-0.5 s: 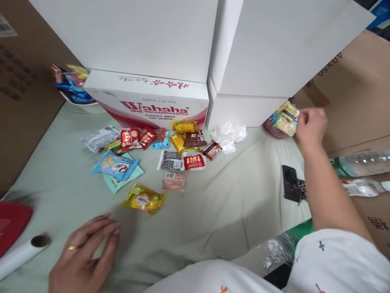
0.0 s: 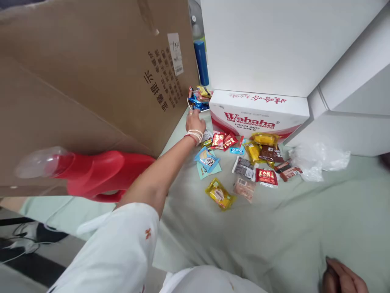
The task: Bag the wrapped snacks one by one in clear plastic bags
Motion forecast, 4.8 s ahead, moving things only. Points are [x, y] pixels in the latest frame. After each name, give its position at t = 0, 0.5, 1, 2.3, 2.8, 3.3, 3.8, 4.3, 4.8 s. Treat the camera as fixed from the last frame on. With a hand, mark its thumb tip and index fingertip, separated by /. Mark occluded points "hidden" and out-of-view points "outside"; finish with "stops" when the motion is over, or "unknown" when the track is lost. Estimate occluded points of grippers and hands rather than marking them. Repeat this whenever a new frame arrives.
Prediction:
white square bowl: [198, 104] [201, 110] [212, 152] outside [361, 258] stops
yellow snack packet with white label: [220, 194] [220, 194] [220, 194] [260, 250] [251, 201] [241, 205] stops
clear plastic bag: hidden hidden hidden hidden hidden hidden hidden [313, 169] [279, 255]
bunch of assorted snack packets: [199, 97] [201, 103] [211, 146] [245, 157] stops
left hand: [202, 122]/[203, 115] [205, 120]/[204, 119] [211, 166]/[214, 166] [254, 277]/[270, 278] [238, 210]/[254, 208] [218, 240]/[227, 240] [212, 238]/[222, 238] [211, 237]/[220, 237] [279, 261]/[271, 246]

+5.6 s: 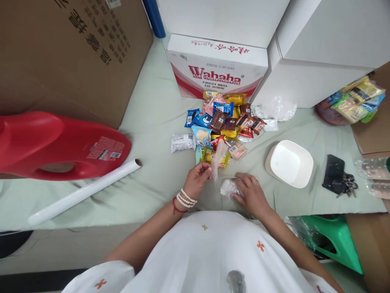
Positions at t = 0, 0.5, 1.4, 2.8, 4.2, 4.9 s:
clear plastic bag: [218, 160] [215, 169] [221, 185] [217, 186] [216, 193] [212, 202]
clear plastic bag: [229, 188] [253, 173] stops
left hand: [213, 168]/[211, 170] [210, 175]/[208, 179] [201, 185]/[196, 188] [188, 186]/[184, 188] [205, 209]/[201, 205] [184, 204]/[186, 194]
right hand: [235, 190]/[235, 179] [222, 184]/[221, 175] [249, 183]/[250, 186] [253, 188]/[252, 189] [226, 196]/[234, 182] [239, 200]/[241, 193]

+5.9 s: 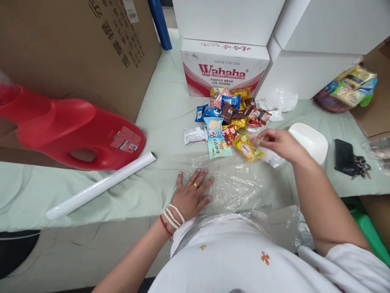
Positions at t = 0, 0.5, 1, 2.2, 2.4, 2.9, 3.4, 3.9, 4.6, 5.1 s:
yellow snack packet with white label: [247, 147] [247, 147] [232, 184] [225, 184] [225, 180] [221, 181] [223, 179] [225, 179] [313, 140] [295, 143]
clear plastic bag: [230, 182] [232, 183] [232, 186] [226, 178] [224, 176] [220, 181] [223, 179] [225, 179] [314, 140] [295, 143]
left hand: [207, 196]/[213, 180] [207, 199]/[210, 178] [207, 197]/[210, 173] [209, 190]/[215, 181] [218, 187]/[222, 180] [184, 177]/[184, 170] [222, 182]/[225, 179] [218, 181]/[221, 174] [219, 192]/[215, 180] [207, 195]/[204, 189]
right hand: [255, 144]/[256, 142] [248, 148]/[250, 145] [233, 181]/[232, 183] [226, 161]/[224, 150] [228, 167]/[223, 168] [235, 191]/[220, 189] [234, 187]/[225, 182] [230, 179]/[226, 179] [312, 143]/[320, 133] [288, 139]/[291, 135]

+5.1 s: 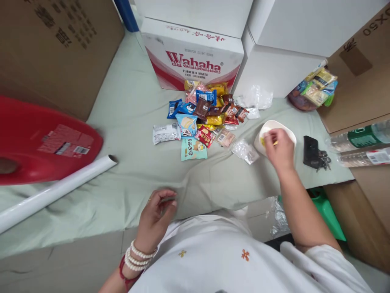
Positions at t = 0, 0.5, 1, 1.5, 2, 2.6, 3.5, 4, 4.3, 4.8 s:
clear plastic bag: [245, 151] [235, 164] [215, 182] [202, 191] [208, 178] [208, 185] [198, 184] [197, 185] [191, 184] [191, 185]
small folded plastic bag: hidden [249, 155] [249, 155] [249, 155] [249, 155] [249, 155] [249, 155] [243, 129] stops
left hand: [177, 201]/[175, 195] [212, 187]/[209, 183] [205, 173]/[202, 176] [190, 170]/[185, 171] [200, 190]/[200, 195] [206, 188]/[201, 191] [186, 183]/[183, 191] [186, 180]/[182, 187] [178, 171]/[174, 178] [177, 173]/[172, 178]
right hand: [262, 137]/[265, 132] [239, 162]/[237, 161] [224, 162]/[225, 163] [221, 179]/[220, 177] [222, 177]/[223, 179] [224, 188]/[220, 190] [230, 171]/[233, 171] [238, 141]/[238, 137] [220, 191]/[220, 192] [203, 212]/[202, 205]

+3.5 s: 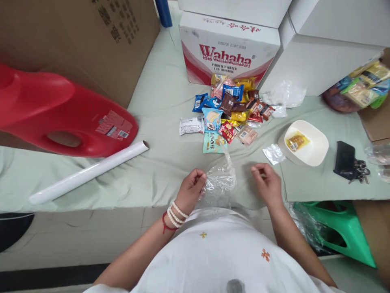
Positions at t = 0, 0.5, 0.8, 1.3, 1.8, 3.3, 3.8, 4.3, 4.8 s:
clear plastic bag: [220, 177] [219, 177] [213, 176] [213, 177] [210, 178] [262, 184] [281, 176] [252, 177] [237, 174]
small folded plastic bag: [274, 154] [270, 127] stops
left hand: [210, 174]/[205, 181] [210, 171]/[205, 177] [203, 162]/[198, 167] [201, 163]/[196, 168] [194, 162]/[191, 169] [240, 184]/[234, 187] [271, 191]/[268, 180] [227, 154]/[222, 158] [231, 177]/[228, 169]
right hand: [252, 169]/[254, 169] [265, 139]/[264, 135] [242, 186]/[241, 188] [221, 204]/[221, 197] [228, 202]/[227, 210] [242, 196]/[238, 191] [256, 187]/[253, 185] [258, 185]/[259, 185] [246, 172]/[241, 172]

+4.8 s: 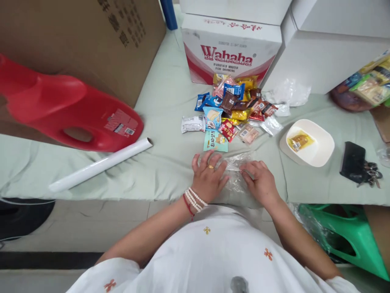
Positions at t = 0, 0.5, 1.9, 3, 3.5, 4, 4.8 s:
golden yellow snack packet: [240, 115] [240, 115] [240, 115] [238, 115] [272, 133] [221, 173] [221, 173]
clear plastic bag: [235, 172] [228, 175] [223, 171] [234, 181] [230, 181] [221, 178] [210, 182]
left hand: [229, 175]/[225, 167] [203, 165]/[198, 166] [202, 169]/[210, 163] [213, 171]/[216, 159] [217, 177]/[218, 160] [200, 184]/[205, 168] [174, 206]/[187, 198]
right hand: [244, 171]/[240, 171] [255, 182]/[253, 177] [243, 151]/[246, 155] [243, 126]/[241, 112] [271, 145]/[272, 133] [239, 181]/[235, 166] [244, 174]/[235, 172]

